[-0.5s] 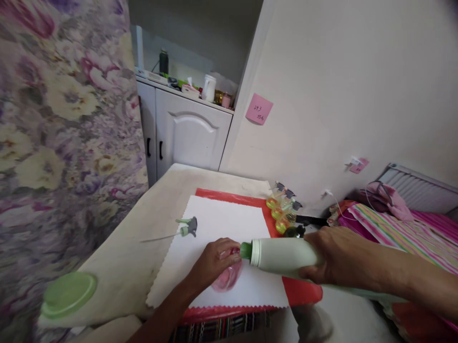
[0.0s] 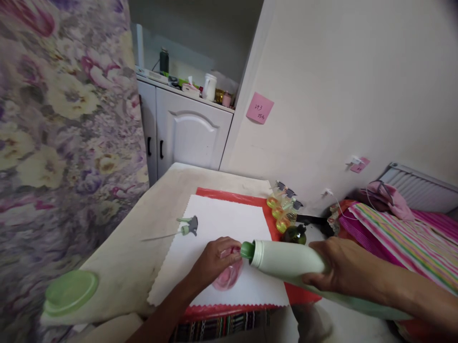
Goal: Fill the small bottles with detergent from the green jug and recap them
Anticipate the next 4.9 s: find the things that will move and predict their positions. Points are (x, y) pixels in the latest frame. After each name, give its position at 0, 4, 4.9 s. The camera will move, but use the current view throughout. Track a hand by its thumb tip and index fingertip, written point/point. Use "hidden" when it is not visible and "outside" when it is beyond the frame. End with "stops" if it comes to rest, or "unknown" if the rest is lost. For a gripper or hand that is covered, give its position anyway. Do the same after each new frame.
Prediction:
pale green detergent jug: (303, 266) (232, 198) (232, 198)
grey and green spray head with tube: (189, 226) (207, 208) (240, 220)
left hand: (241, 255)/(245, 251) (211, 217)/(206, 210) (252, 230)/(245, 222)
right hand: (308, 275)/(311, 269) (226, 270)/(235, 250) (225, 287)/(236, 249)

